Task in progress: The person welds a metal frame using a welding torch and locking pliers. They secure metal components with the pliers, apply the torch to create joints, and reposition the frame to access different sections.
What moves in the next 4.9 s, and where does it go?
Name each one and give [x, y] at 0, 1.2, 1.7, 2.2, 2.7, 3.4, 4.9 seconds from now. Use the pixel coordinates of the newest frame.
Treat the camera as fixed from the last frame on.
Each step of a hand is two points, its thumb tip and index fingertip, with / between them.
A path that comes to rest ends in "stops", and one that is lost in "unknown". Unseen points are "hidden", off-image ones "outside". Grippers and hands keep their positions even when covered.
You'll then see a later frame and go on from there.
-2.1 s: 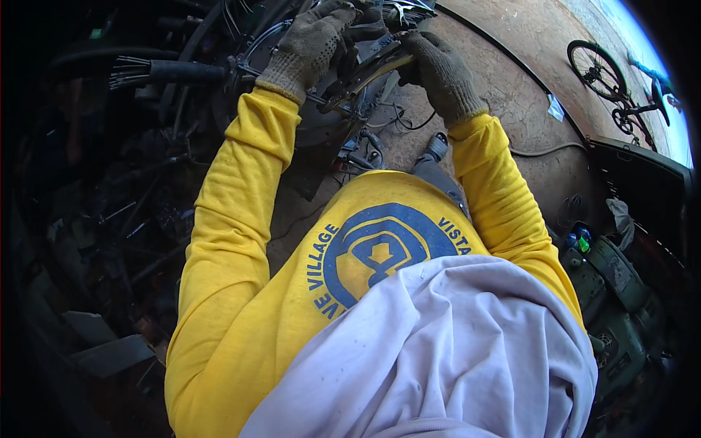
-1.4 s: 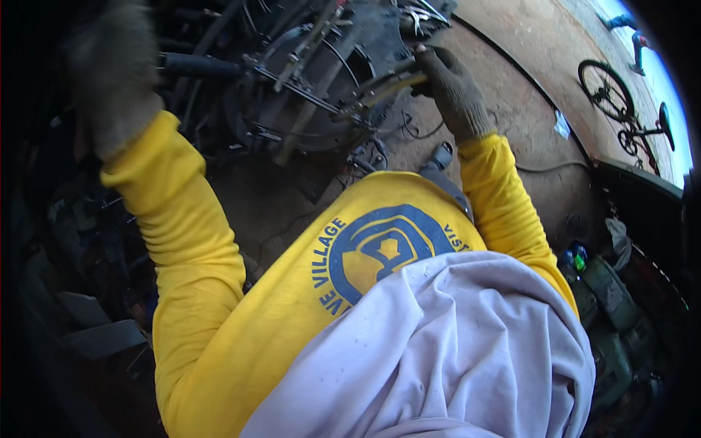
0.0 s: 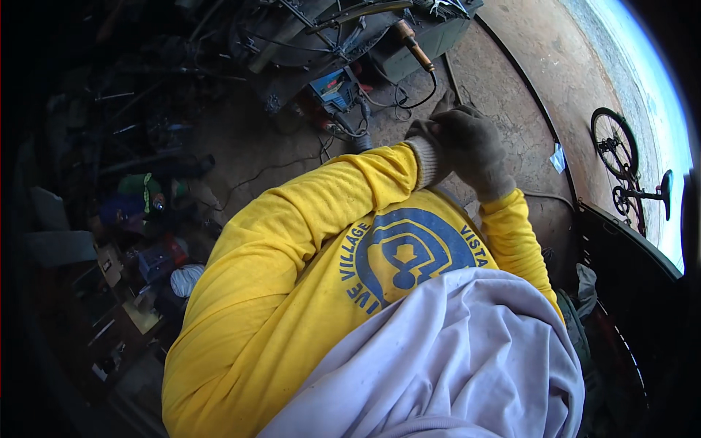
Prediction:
curved metal rod frame on round jig: [312, 27] [312, 27] [312, 27] [333, 22] [334, 25] [315, 35] [325, 33]
dark worn locking pliers: [367, 11] [367, 11] [367, 11] [370, 17] [373, 18] [349, 16] [307, 6]
left hand: [461, 154]/[473, 138] [463, 149]/[460, 140] [403, 128]/[406, 118] [306, 60]/[311, 44] [308, 60]/[315, 53] [279, 84]/[279, 72] [238, 47]/[231, 34]
right hand: [432, 132]/[433, 121] [466, 131]/[462, 124] [462, 137]/[465, 126] [429, 153]/[434, 150] [417, 139]/[423, 138] [420, 148]/[429, 150] [447, 201]/[455, 208]

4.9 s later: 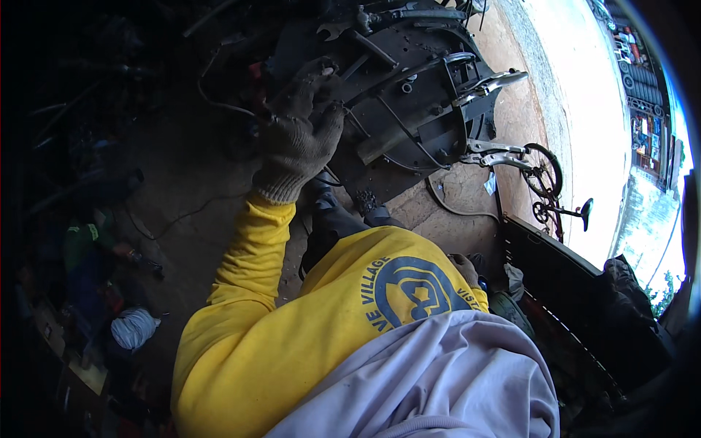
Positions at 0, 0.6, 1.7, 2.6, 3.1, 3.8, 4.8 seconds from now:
curved metal rod frame on round jig: [407, 107] [398, 105] [413, 117] [428, 141] [424, 134] [432, 157] [395, 127]
dark worn locking pliers: [498, 155] [489, 147] [492, 152] [483, 155] [467, 148] hidden [478, 146]
steel locking pliers with reddish handle: [490, 85] [485, 80] [436, 85] hidden hidden hidden hidden
left hand: [341, 105]/[334, 77] [357, 180]/[362, 157] [367, 181]/[376, 167] [413, 152]/[450, 130] [411, 146]/[451, 126] [412, 171]/[445, 162] [398, 182]/[402, 157]
right hand: [446, 254]/[446, 256] [512, 193]/[491, 189] [464, 214]/[445, 212] [368, 235]/[374, 231] [352, 238]/[358, 238] [351, 238]/[358, 238] [364, 251]/[367, 251]

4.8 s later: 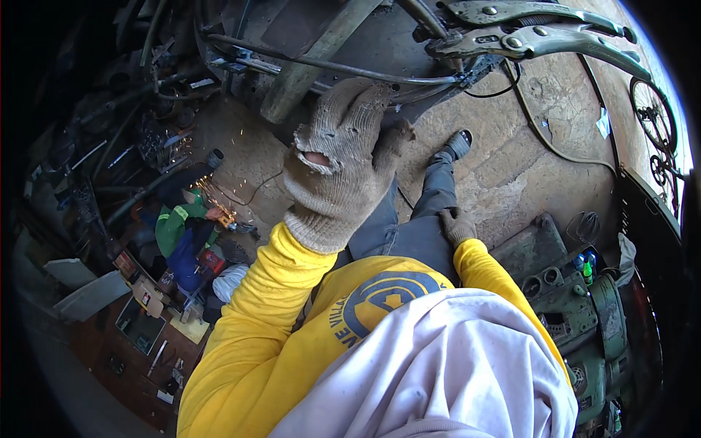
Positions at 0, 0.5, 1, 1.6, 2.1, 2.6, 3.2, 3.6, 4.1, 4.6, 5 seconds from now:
curved metal rod frame on round jig: [345, 44] [339, 33] [340, 19] [357, 15] outside outside outside outside outside outside outside
dark worn locking pliers: [531, 35] [517, 33] [520, 22] [492, 5] outside outside outside outside [530, 21] hidden hidden
left hand: [400, 129]/[386, 87] [395, 113]/[384, 99] [407, 122]/[381, 83] [364, 62]/outside [361, 60]/outside [362, 58]/outside [366, 53]/outside [369, 59]/outside [406, 69]/outside [564, 37]/outside [545, 25]/[528, 7]
right hand: [443, 210]/[450, 209] [451, 211]/[458, 210] [467, 209]/[473, 206] [507, 198]/[511, 196] [517, 174]/[520, 171] [523, 179]/[524, 177] [523, 168]/[523, 166] [521, 174]/[522, 173] [569, 105]/[559, 96] [582, 57]/[574, 32] [564, 48]/[558, 29]

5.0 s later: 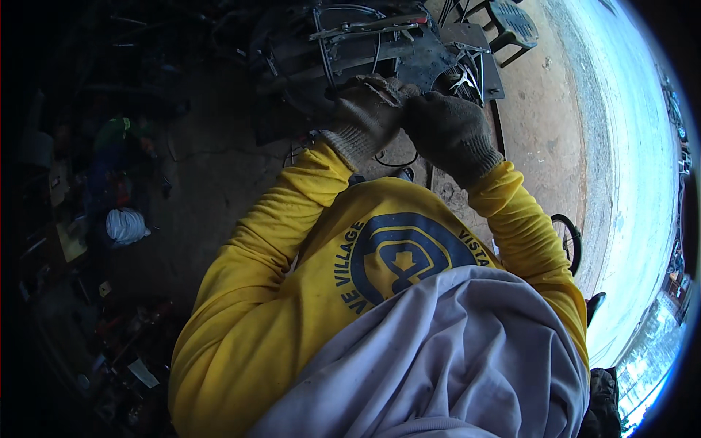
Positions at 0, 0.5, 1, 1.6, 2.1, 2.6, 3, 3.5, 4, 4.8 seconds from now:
curved metal rod frame on round jig: [326, 57] [327, 62] [334, 79] stops
dark worn locking pliers: hidden hidden [378, 176] [412, 121] [419, 112] [415, 110] [400, 99] [428, 103] [438, 108] [442, 112]
steel locking pliers with reddish handle: [370, 26] [379, 28] [415, 21] stops
left hand: [406, 106]/[404, 96] [412, 125]/[425, 102] [404, 160]/[430, 154] [438, 141]/[444, 135] [440, 108]/[451, 115] [423, 96]/[441, 104] [421, 85]/[440, 90] [427, 94]/[445, 88] [425, 95]/[445, 99] [460, 129]/[452, 106]
right hand: [407, 117]/[413, 109] [407, 142]/[421, 132] [432, 150]/[427, 128] [452, 151]/[439, 145] [459, 126]/[435, 131] [443, 119]/[431, 125] [431, 109]/[434, 130] [458, 120]/[443, 104] [470, 130]/[463, 102] [480, 127]/[482, 120]

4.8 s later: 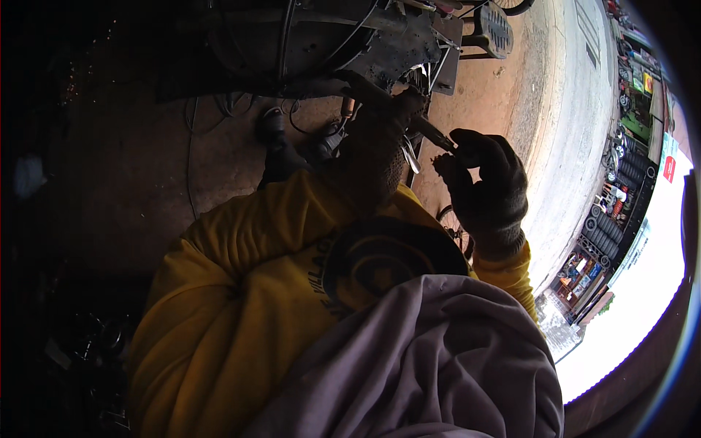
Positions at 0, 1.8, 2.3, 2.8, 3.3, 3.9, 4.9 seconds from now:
dark worn locking pliers: [403, 113] [360, 80] [353, 78] [348, 78] [384, 96] [380, 89] [374, 87]
left hand: [413, 134]/[414, 106] [392, 82]/[414, 100] [388, 80]/[414, 94] [411, 112]/[419, 98] [408, 105]/[407, 83] [396, 94]/[410, 89] [418, 125]/[424, 96]
right hand: [446, 153]/[451, 146] [408, 146]/[386, 132] [400, 136]/[382, 133] [388, 129]/[392, 145] [431, 105]/[436, 130] [446, 142]/[429, 117] [384, 107]/[400, 140]

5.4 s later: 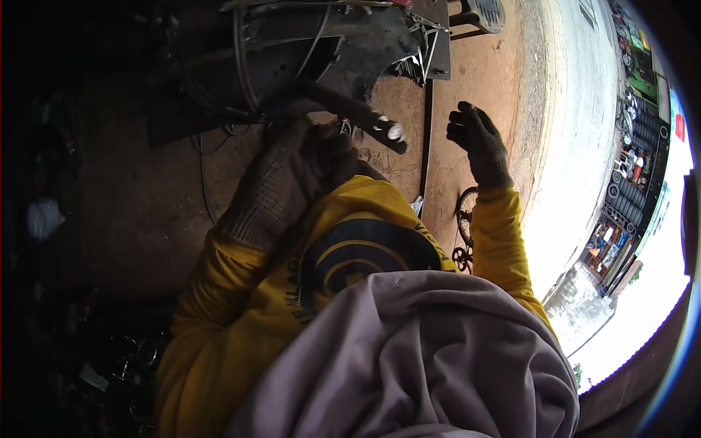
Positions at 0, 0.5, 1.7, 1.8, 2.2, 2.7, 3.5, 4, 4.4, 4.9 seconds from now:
curved metal rod frame on round jig: [246, 57] [245, 41] stops
shiny silver locking pliers: hidden [399, 54] [498, 251] [492, 286] [253, 206] [249, 182] [267, 176] [246, 175] [246, 169] [237, 166]
left hand: [305, 120]/[330, 117] [267, 198]/[264, 190] [217, 179]/[227, 162] [228, 209]/[253, 175] [276, 216]/[279, 191] [279, 180]/[281, 167] [277, 200]/[293, 182] [256, 192]/[286, 174] [254, 178]/[282, 163] [245, 190]/[262, 151]
right hand: [470, 109]/[457, 104] [403, 71]/[409, 71] [469, 278]/[469, 260] [453, 309]/[460, 287] [270, 262]/[287, 237] [282, 255]/[290, 247] [262, 248]/[274, 232] [259, 247]/[246, 241] [249, 249]/[254, 254] [236, 253]/[262, 238]

